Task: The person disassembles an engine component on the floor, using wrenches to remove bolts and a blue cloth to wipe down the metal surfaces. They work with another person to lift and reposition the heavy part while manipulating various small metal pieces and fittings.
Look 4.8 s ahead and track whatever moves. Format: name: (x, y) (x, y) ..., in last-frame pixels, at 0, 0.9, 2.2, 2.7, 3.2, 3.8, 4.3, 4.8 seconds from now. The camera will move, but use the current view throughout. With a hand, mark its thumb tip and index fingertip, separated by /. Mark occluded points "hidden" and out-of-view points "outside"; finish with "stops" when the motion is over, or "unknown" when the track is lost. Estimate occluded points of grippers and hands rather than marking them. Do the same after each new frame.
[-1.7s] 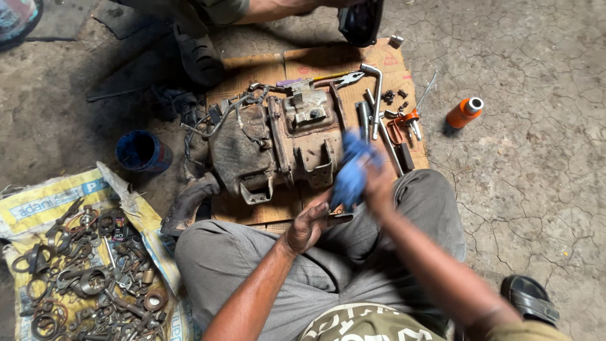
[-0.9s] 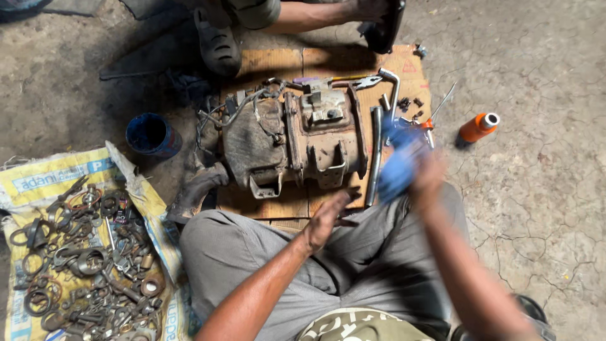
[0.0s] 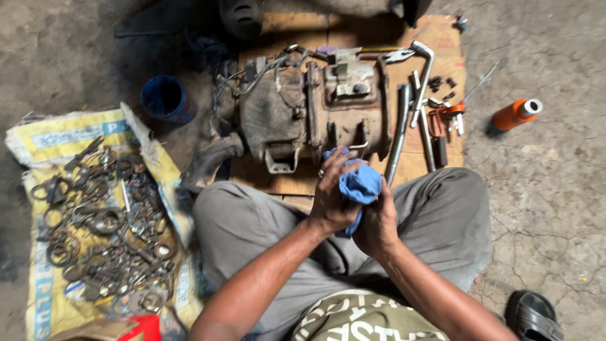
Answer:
blue cloth: (358, 186) (310, 220) (342, 204) (330, 201) (323, 205) (333, 204) (333, 203) (329, 208)
left hand: (369, 196)/(361, 161) (311, 204)/(312, 198) (340, 224)/(341, 187) (335, 219)/(333, 188) (330, 223)/(324, 193) (331, 221)/(335, 190) (331, 218)/(335, 186) (328, 217)/(330, 189)
right hand: (383, 185)/(353, 180) (316, 244)/(311, 217) (416, 88)/(416, 88) (399, 90)/(396, 86) (407, 96)/(410, 91) (405, 100)/(407, 95) (445, 89)/(444, 82) (441, 84)/(442, 77)

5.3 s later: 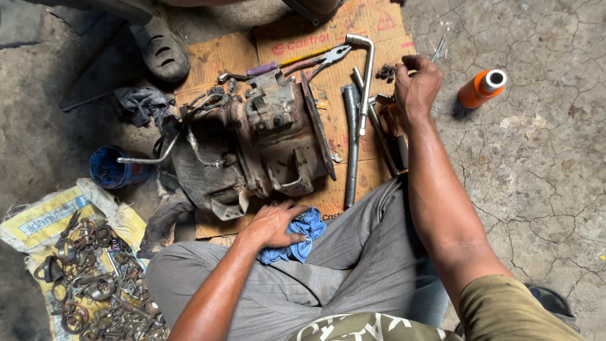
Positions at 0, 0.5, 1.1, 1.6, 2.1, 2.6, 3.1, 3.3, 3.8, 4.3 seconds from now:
blue cloth: (303, 232) (305, 223) (308, 220) (309, 221) (310, 217) (310, 219) (311, 215) stops
left hand: (302, 243)/(306, 207) (301, 237)/(307, 203) (293, 226)/(320, 208) (301, 231)/(313, 205) (302, 227)/(314, 201) (303, 227)/(313, 201) (304, 225)/(313, 197) stops
right hand: (405, 66)/(406, 57) (383, 105)/(382, 94) (391, 100)/(389, 91) (389, 99)/(389, 90) (389, 99)/(390, 90) (392, 95)/(393, 87) stops

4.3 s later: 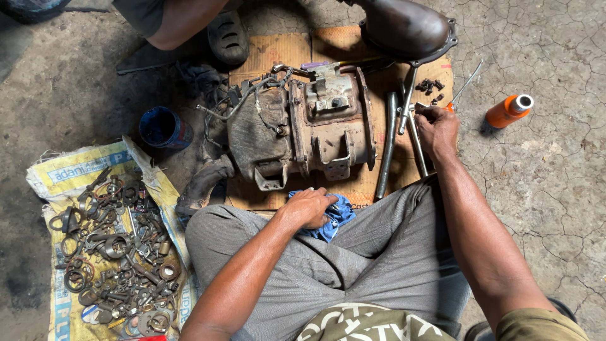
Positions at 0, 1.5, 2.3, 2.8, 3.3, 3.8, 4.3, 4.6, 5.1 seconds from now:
blue cloth: (333, 215) (332, 216) (331, 216) (331, 216) (332, 216) (333, 215) (331, 217) (324, 220) (356, 185)
left hand: (326, 223)/(336, 198) (324, 223)/(335, 202) (323, 224)/(334, 201) (325, 224)/(335, 202) (324, 224)/(334, 203) (324, 223)/(334, 203) (321, 215)/(341, 207) (321, 212)/(344, 205) (345, 183)/(347, 152)
right hand: (419, 116)/(421, 111) (417, 115)/(419, 109) (418, 115)/(419, 110) (419, 115)/(419, 110) (417, 115)/(419, 110) (418, 114)/(419, 110) (418, 114)/(420, 110) (422, 115)/(422, 109) (347, 195)/(352, 162)

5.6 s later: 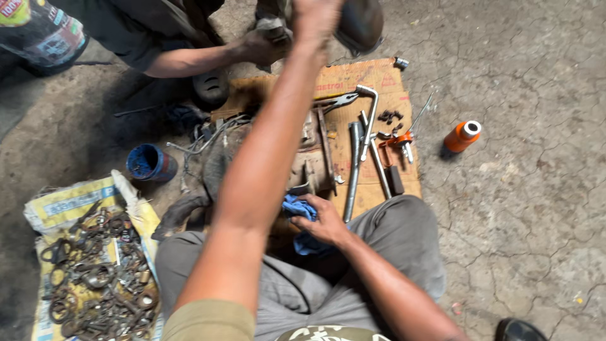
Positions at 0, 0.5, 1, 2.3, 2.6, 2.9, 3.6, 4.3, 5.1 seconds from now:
blue cloth: (301, 216) (323, 248) (303, 257) (205, 205) (136, 210) (213, 186) (203, 165) (222, 171) (216, 146)
dark metal exhaust cone with flange and thin pipe: (352, 24) (327, 51) (199, 106) (71, 229) (73, 204) (123, 195) (114, 205) (83, 222) (55, 237)
left hand: outside outside (175, 53)/(137, 69) (144, 181)/(130, 163) (173, 180)/(158, 163) (169, 179)/(156, 164) (169, 183)/(151, 169) (168, 181)/(139, 164) (190, 182)/(163, 162)
right hand: (294, 221)/(297, 202) (300, 240)/(293, 221) (449, 167)/(413, 130) (229, 187)/(237, 153) (133, 207)/(135, 173) (222, 170)/(216, 155) (222, 185)/(205, 162) (222, 176)/(218, 155) (192, 168)/(189, 148)

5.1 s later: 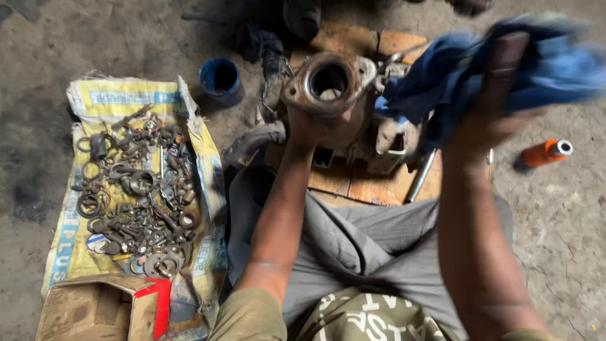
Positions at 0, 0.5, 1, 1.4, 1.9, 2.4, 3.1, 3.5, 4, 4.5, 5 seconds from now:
blue cloth: (483, 76) (301, 103) (507, 73) (351, 102) (314, 103) (487, 116) (402, 234) stops
dark metal exhaust cone with flange and thin pipe: (336, 102) (342, 105) (347, 108) (348, 113) (348, 119) (349, 125) (426, 108) (505, 125) (502, 138) (502, 131) (445, 133)
left hand: (351, 104)/(331, 70) (366, 117)/(350, 82) (371, 114)/(355, 82) (366, 116)/(349, 86) (368, 123)/(353, 89) (371, 123)/(356, 89) (500, 88)/(460, 61) (577, 128)/(544, 102) (409, 66)/(401, 58) (368, 83)/(368, 84) (353, 51)/(354, 47)
right hand: (415, 89)/(416, 66) (305, 58)/(316, 34) (406, 84)/(421, 53) (347, 132)/(356, 113) (316, 111)/(340, 93) (439, 96)/(450, 62) (383, 191)/(450, 131) (453, 177)/(465, 141) (474, 165)/(475, 139) (483, 152)/(473, 134) (450, 144)/(432, 135)

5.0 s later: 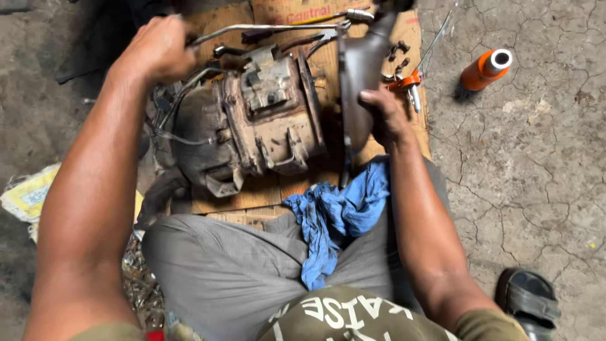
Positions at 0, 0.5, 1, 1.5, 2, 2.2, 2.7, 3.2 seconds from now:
dark metal exhaust cone with flange and thin pipe: (364, 76) (344, 95) (338, 90) (332, 90) (334, 91) (334, 90) (338, 91) (341, 90)
left hand: (194, 50)/(198, 39) (178, 81)/(178, 70) (184, 73)/(183, 66) (183, 114)/(177, 101) (174, 113)/(168, 104) (176, 110)/(167, 102) (281, 157)/(288, 153) (173, 136)/(166, 124)
right hand: (365, 95)/(357, 78) (343, 102)/(343, 83) (335, 102)/(350, 76) (324, 103)/(356, 76) (325, 101)/(357, 76) (327, 103)/(357, 77) (331, 103)/(360, 76) (335, 106)/(358, 81)

